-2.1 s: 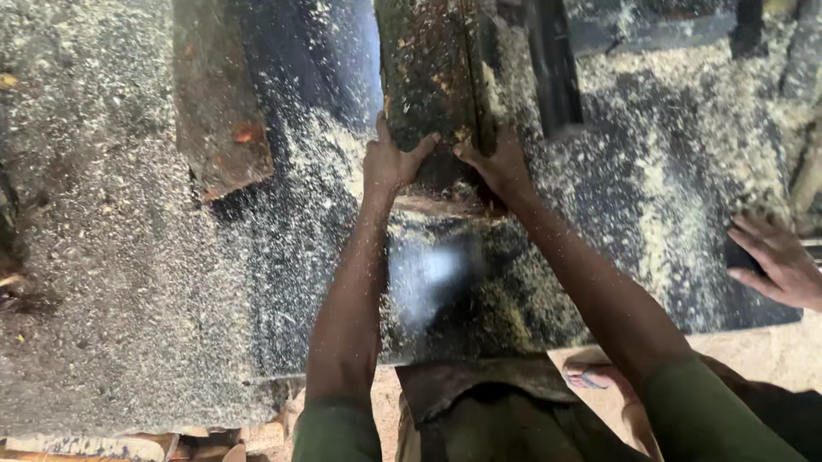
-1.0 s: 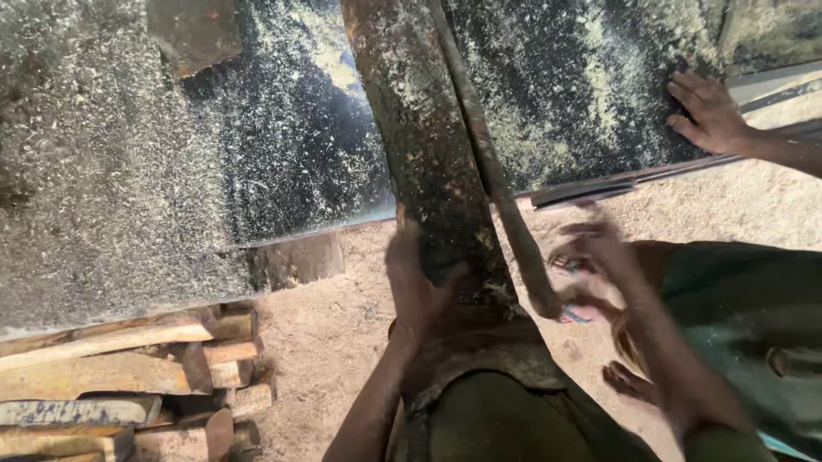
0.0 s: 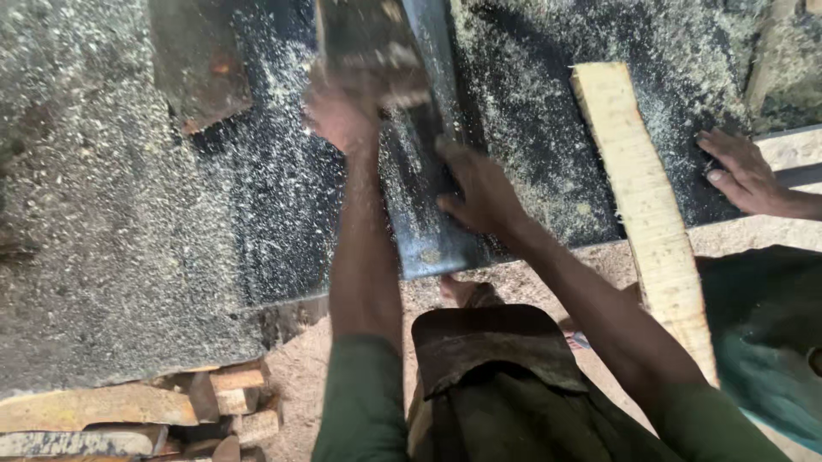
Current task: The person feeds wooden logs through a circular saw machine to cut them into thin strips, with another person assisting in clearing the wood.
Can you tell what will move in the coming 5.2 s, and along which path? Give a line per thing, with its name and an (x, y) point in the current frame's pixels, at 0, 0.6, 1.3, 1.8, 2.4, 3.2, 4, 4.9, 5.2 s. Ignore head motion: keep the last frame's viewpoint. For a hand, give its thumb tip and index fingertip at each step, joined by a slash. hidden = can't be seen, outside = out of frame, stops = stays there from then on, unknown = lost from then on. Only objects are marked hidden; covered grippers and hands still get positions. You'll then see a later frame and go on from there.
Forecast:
thick dark bark-covered log: (370, 45) hidden hidden hidden outside outside outside (462, 25) (475, 61)
left hand: (380, 92)/(332, 66) (411, 356)/(393, 344) (392, 361)/(380, 356) (408, 271)/(393, 259) (435, 9)/(413, 14) outside/(413, 31) (451, 73)/(417, 88) (445, 102)/(422, 76) (457, 133)/(432, 106)
right hand: (443, 203)/(447, 146) (516, 331)/(508, 302) (509, 349)/(499, 321) (504, 294)/(495, 263) outside (453, 8)/outside (475, 67)/(525, 39) (484, 97)/(525, 56) (493, 122)/(523, 80)

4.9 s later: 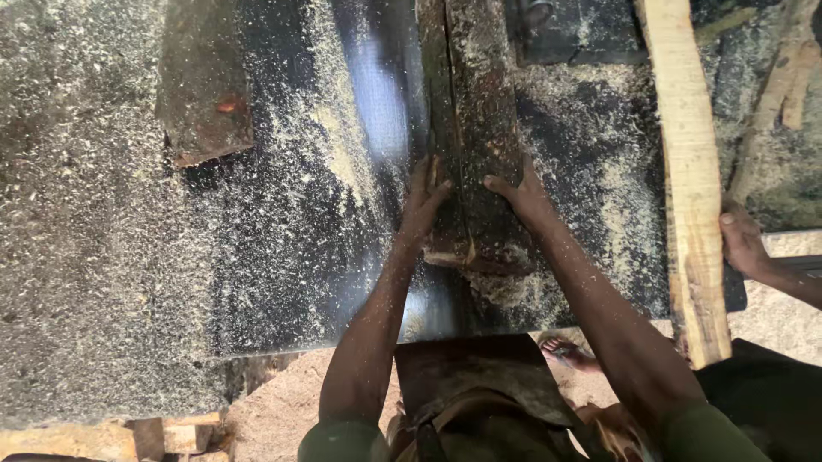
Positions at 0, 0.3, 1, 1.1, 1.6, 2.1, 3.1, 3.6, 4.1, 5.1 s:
thick dark bark-covered log: (473, 135) (484, 171) (545, 289) (575, 305) (650, 338) (749, 428) hidden hidden hidden hidden
wide bark slab with orange knot: (205, 80) (205, 80) (205, 80) (205, 80) (205, 80) (205, 80) (205, 80) (437, 148) (414, 246) (392, 242)
half-round slab with pale cut face: hidden hidden hidden hidden (491, 240) (136, 401) (284, 163) (211, 85) stops
left hand: (449, 183)/(428, 154) (458, 212)/(436, 181) (535, 381)/(498, 333) (557, 403)/(519, 351) (507, 354)/(499, 331) outside/(308, 413) (293, 253)/(302, 246) (428, 172)/(407, 145) (430, 322)/(405, 292) (421, 269)/(394, 234)
right hand: (486, 181)/(525, 145) (494, 210)/(523, 169) (572, 383)/(583, 344) (591, 405)/(599, 370) (574, 353)/(611, 315) (328, 349)/(319, 303) (460, 256)/(467, 212) (437, 178)/(462, 138) (443, 322)/(464, 276) (607, 212)/(637, 186)

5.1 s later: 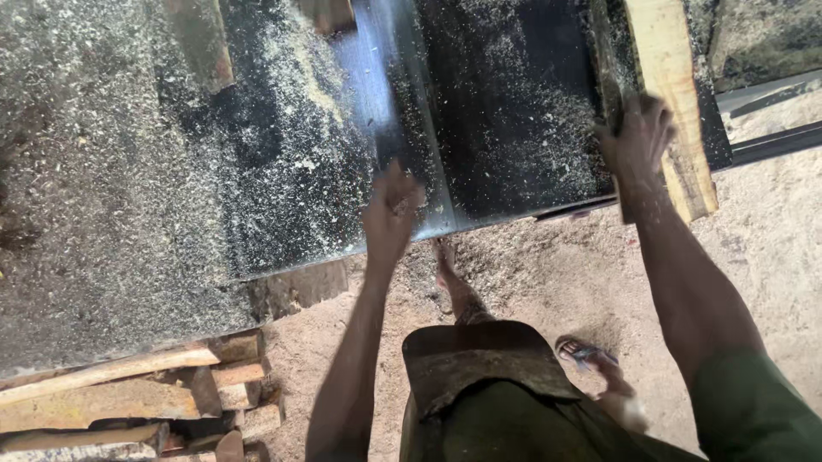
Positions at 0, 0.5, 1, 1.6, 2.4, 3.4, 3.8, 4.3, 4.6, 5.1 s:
wide bark slab with orange knot: (327, 15) (327, 15) (327, 15) (413, 62) (426, 208) (536, 214) (556, 65) (585, 70) stops
half-round slab with pale cut face: (199, 45) (199, 45) (199, 45) (199, 45) (199, 45) (199, 45) (199, 45) (447, 88) (462, 108) (484, 172)
narrow bark edging strip: (619, 109) (645, 116) stops
flat tapered bark strip: hidden hidden hidden hidden (495, 196) (624, 98) stops
left hand: (416, 200)/(389, 174) (415, 395)/(402, 376) (503, 390)/(525, 362) (376, 224)/(353, 210) (464, 301)/(452, 278) (543, 219)/(534, 221) (523, 133)/(509, 109) (442, 254)/(436, 247) (493, 254)/(487, 246) (439, 286)/(439, 281)
right hand: (592, 132)/(618, 100) (468, 277)/(469, 236) (451, 210)/(454, 177) (415, 90)/(452, 31) (448, 248)/(462, 208) (573, 383)/(608, 323) (537, 184)/(590, 122) (431, 133)/(466, 74) (454, 190)/(490, 132) (498, 260)/(508, 249)

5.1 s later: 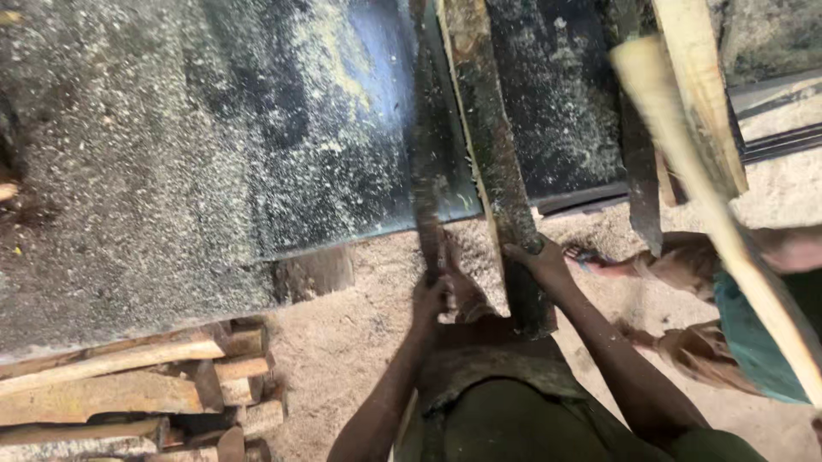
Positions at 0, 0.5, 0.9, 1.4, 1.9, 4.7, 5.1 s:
half-round slab with pale cut face: (495, 167) (585, 108) (584, 82) (584, 82) (584, 82) hidden hidden
thin wood sliver: (424, 148) (407, 142) (514, 167) (663, 2) hidden hidden hidden
brown log with pale cut side: hidden hidden (51, 90) (51, 90) (51, 90) (51, 90) outside
left hand: (449, 279)/(448, 274) (428, 270)/(427, 272) (507, 318)/(507, 303) (394, 351)/(384, 360) (375, 308)/(376, 318) (411, 161)/(399, 148) outside/(369, 7)
right hand: (508, 252)/(517, 242) (572, 159)/(604, 152) (515, 223)/(522, 187) (659, 77)/(692, 44) outside outside outside

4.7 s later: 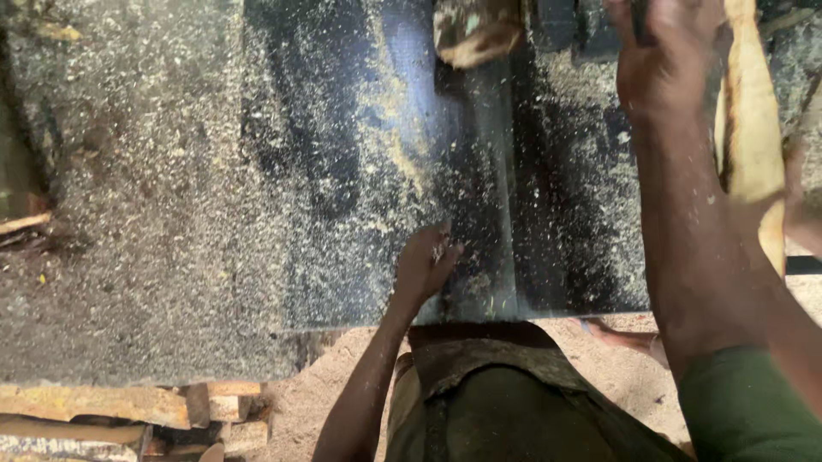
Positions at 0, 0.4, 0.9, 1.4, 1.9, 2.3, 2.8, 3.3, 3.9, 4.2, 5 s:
brown log with pale cut side: (478, 28) (503, 28) (493, 70) (487, 99) (506, 144) (510, 201) (473, 286) (438, 195) (318, 63) (300, 84) (300, 84)
left hand: (460, 248)/(447, 228) (472, 75)/(436, 73) (485, 127)/(450, 143) (478, 145)/(444, 160) (489, 197)/(448, 194) (498, 256)/(455, 245) (470, 400)/(446, 371) (423, 270)/(399, 264) (311, 103)/(262, 80) (346, 277)/(301, 257) (445, 286)/(408, 238)
right hand: outside (549, 63)/(557, 55) (527, 108)/(502, 135) (519, 133)/(502, 148) (529, 190)/(515, 203) (537, 252)/(518, 256) (511, 394)/(541, 335) (465, 236)/(486, 210) (500, 140)/(523, 104) (503, 159)/(527, 121) (382, 291)/(376, 260)

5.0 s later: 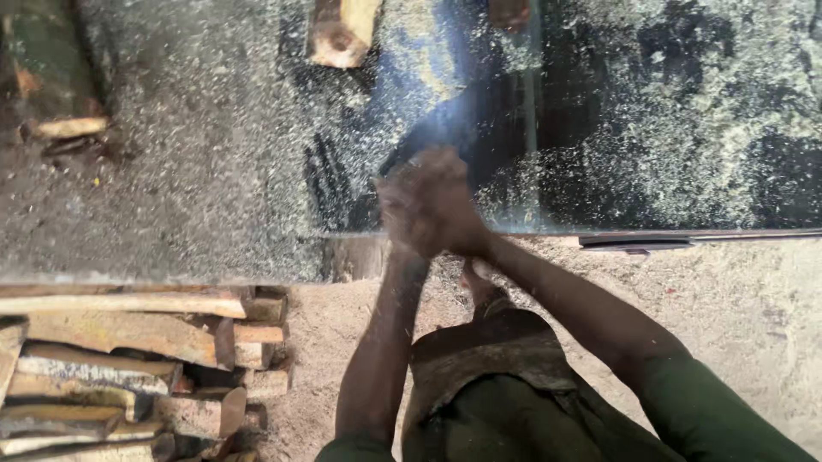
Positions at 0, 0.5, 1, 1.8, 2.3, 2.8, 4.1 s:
slim dark bark-covered log: (509, 13) (509, 13) (503, 23) (517, 92) (513, 164) (481, 53) (545, 3)
thin bark offcut strip: hidden hidden hidden hidden hidden (546, 125) (695, 127)
left hand: (464, 189)/(432, 141) (500, 151)/(463, 119) (530, 100)/(483, 59) (547, 174)/(498, 124) (531, 304)/(489, 263) (483, 62)/(427, 57) (384, 346)/(378, 351)
right hand: (405, 200)/(401, 174) (526, 111)/(563, 73) (501, 67)/(550, 26) (497, 124)/(546, 79) (499, 228)/(548, 176) (554, 237)/(569, 220) (524, 62)/(580, 12)

